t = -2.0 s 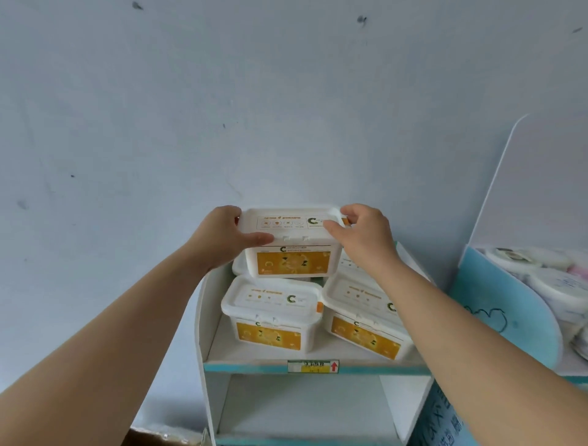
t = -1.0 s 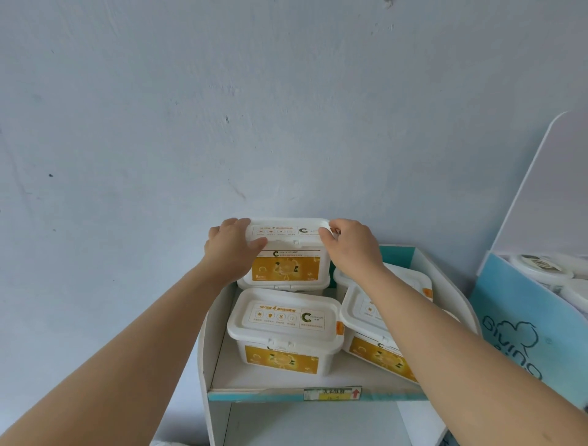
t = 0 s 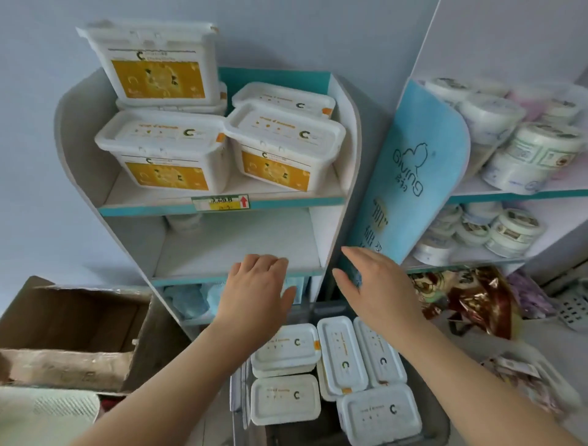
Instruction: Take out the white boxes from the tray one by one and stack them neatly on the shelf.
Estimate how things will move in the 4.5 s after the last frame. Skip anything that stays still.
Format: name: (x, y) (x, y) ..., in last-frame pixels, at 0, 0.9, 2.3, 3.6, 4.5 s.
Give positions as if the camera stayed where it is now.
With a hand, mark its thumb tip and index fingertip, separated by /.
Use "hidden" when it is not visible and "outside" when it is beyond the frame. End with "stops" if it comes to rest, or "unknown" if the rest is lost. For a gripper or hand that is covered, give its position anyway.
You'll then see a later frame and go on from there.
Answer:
white box with yellow label: (341, 354) (342, 354) (360, 317) (283, 27) (275, 30)
left hand: (297, 282)/(289, 255) (328, 335)/(319, 326) (330, 307)/(316, 291) (257, 31)/(242, 44) (266, 40)/(247, 50)
right hand: (335, 270)/(343, 259) (335, 383)/(363, 379) (369, 375)/(395, 313) (315, 70)/(331, 29) (312, 58)/(329, 22)

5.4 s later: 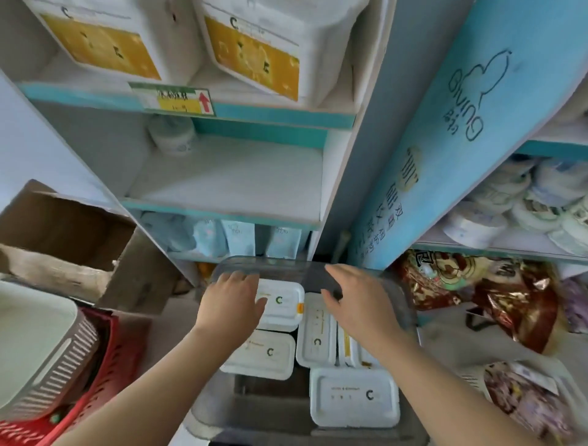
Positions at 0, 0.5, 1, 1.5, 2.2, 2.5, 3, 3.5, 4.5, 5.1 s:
white box with yellow label: (276, 303) (266, 304) (268, 304) (249, 276) (206, 171) (202, 168) (185, 190) outside outside outside
left hand: (268, 289)/(258, 275) (254, 318)/(237, 287) (256, 322)/(237, 286) (228, 303)/(200, 251) (178, 190)/(142, 150) (172, 185)/(139, 149) (134, 207)/(96, 158) outside outside (213, 157)/(210, 142)
right hand: (323, 285)/(324, 262) (287, 324)/(298, 291) (285, 328)/(299, 284) (269, 314)/(288, 249) (222, 202)/(244, 149) (214, 197)/(232, 148) (187, 218)/(214, 151) unknown

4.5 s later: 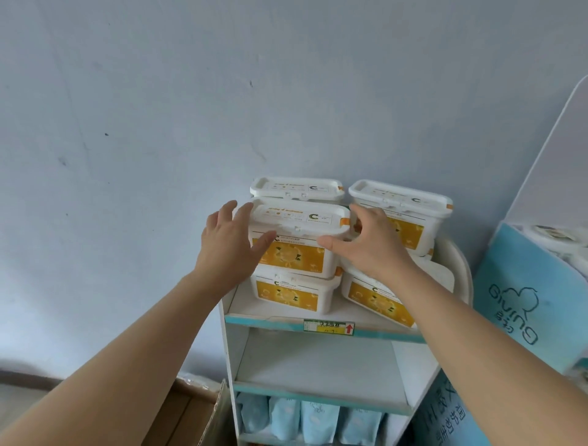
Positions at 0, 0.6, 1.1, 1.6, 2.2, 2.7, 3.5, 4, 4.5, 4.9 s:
white box with yellow label: (296, 236) (282, 239) (282, 239) (282, 239) (282, 239) (282, 239) (282, 239) hidden hidden hidden
white box with yellow label: outside outside outside outside outside outside (291, 348) (302, 345) (354, 330) (359, 328)
left hand: (274, 230)/(251, 199) (402, 393)/(381, 371) outside outside outside outside/(395, 440) (266, 343)/(255, 348) (279, 335)/(270, 343) (338, 322)/(326, 315) (342, 323)/(331, 312)
right hand: (314, 240)/(336, 212) (432, 375)/(436, 338) outside outside outside outside (313, 377)/(315, 319) (322, 361)/(321, 318) (380, 343)/(370, 320) (377, 340)/(369, 318)

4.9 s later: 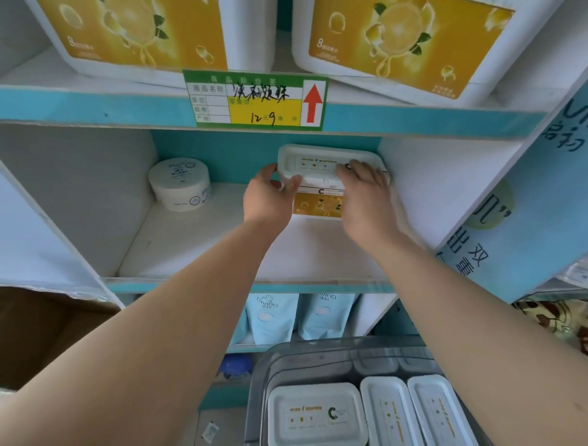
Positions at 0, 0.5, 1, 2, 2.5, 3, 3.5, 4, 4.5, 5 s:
white box with yellow label: (326, 180) (332, 192) stops
white box with yellow label: outside outside outside outside outside outside outside outside outside (299, 275)
small round white jar: (180, 184) (188, 181) (194, 180) (559, 305) outside outside outside outside outside hidden
left hand: (298, 173)/(281, 164) (194, 206)/(165, 187) (184, 202)/(157, 181) outside/(584, 294) outside outside outside/(496, 404) outside outside/(374, 435) (270, 296)/(192, 247)
right hand: (353, 197)/(341, 168) (224, 199)/(224, 171) (185, 204)/(193, 170) outside outside outside (553, 434)/(541, 391) outside outside/(503, 413) (346, 330)/(367, 240)

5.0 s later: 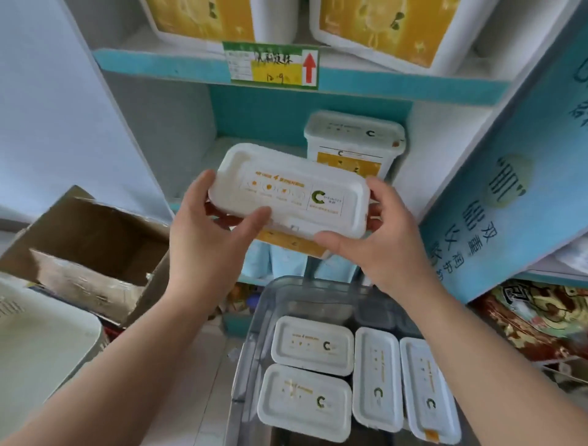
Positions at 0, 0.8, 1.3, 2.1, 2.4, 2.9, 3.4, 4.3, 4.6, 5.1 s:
white box with yellow label: (289, 198) (267, 144) (271, 134) (269, 120) stops
white box with yellow label: (304, 402) (304, 402) (304, 402) (304, 402) (326, 404) (308, 400) (314, 404) (295, 208) (259, 156) (245, 158)
left hand: (266, 207)/(220, 169) (234, 141)/(209, 128) (239, 148)/(200, 113) (332, 346)/(324, 320) (313, 410)/(292, 369) (287, 416)/(275, 363) (295, 441)/(284, 374) (258, 238)/(223, 171) (224, 178)/(183, 126) (211, 164)/(183, 129)
right hand: (314, 238)/(349, 182) (263, 146)/(277, 131) (270, 140)/(276, 121) (368, 351)/(373, 325) (346, 413)/(353, 376) (325, 441)/(337, 370) outside/(339, 382) (330, 269)/(359, 172) (280, 201)/(317, 125) (261, 182)/(276, 141)

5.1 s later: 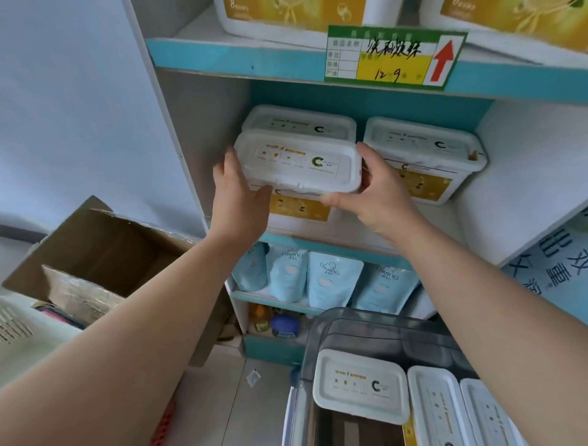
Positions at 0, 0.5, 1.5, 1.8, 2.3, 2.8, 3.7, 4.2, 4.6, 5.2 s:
white box with yellow label: (297, 173) (288, 179) (265, 181) stops
white box with yellow label: (361, 385) (361, 385) (364, 384) (352, 380) (370, 394) (388, 395) (362, 382) (422, 352) (441, 212) (409, 191)
left hand: (264, 181)/(234, 140) (259, 188)/(226, 148) (361, 412)/(337, 358) (355, 418)/(323, 374) (361, 401)/(327, 372) (357, 403)/(357, 398) (318, 365)/(307, 351) (358, 321)/(350, 298) (389, 197)/(384, 189) (388, 181)/(383, 180)
right hand: (323, 202)/(340, 154) (306, 202)/(330, 157) (398, 424)/(404, 365) (385, 428)/(395, 358) outside/(414, 391) outside/(450, 404) outside/(418, 383) outside/(509, 361) (472, 277)/(549, 211) (427, 215)/(486, 170)

